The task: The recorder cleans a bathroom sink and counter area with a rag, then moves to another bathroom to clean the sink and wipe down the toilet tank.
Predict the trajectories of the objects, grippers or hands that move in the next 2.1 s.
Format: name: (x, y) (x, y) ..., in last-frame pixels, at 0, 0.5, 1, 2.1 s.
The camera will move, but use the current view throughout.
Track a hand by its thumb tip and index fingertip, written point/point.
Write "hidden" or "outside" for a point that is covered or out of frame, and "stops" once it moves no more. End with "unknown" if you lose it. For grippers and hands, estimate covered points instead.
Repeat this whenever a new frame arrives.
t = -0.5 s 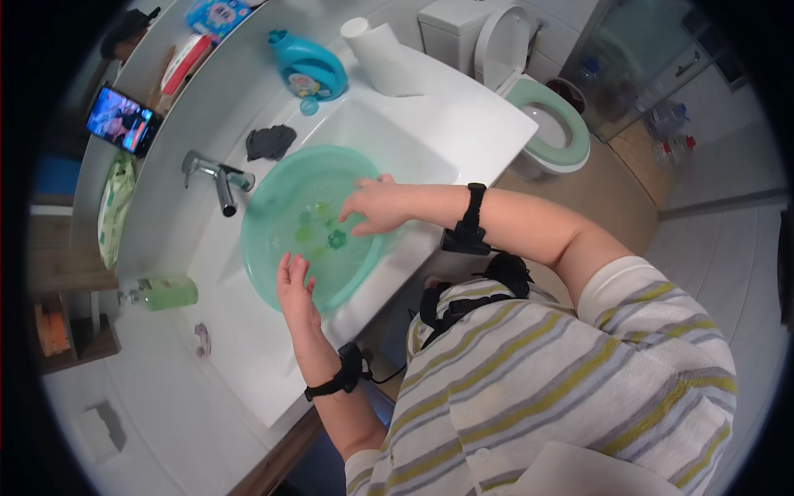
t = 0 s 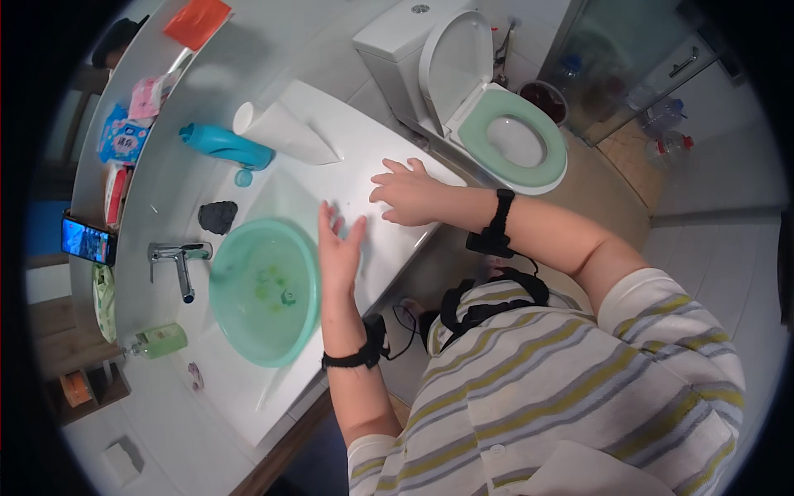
left hand: (362, 217)/(327, 203) (387, 210)/(361, 189) (436, 209)/(406, 152) (454, 233)/(410, 168)
right hand: (387, 218)/(379, 202) (415, 197)/(401, 190) (427, 159)/(426, 163) (380, 180)/(372, 177)

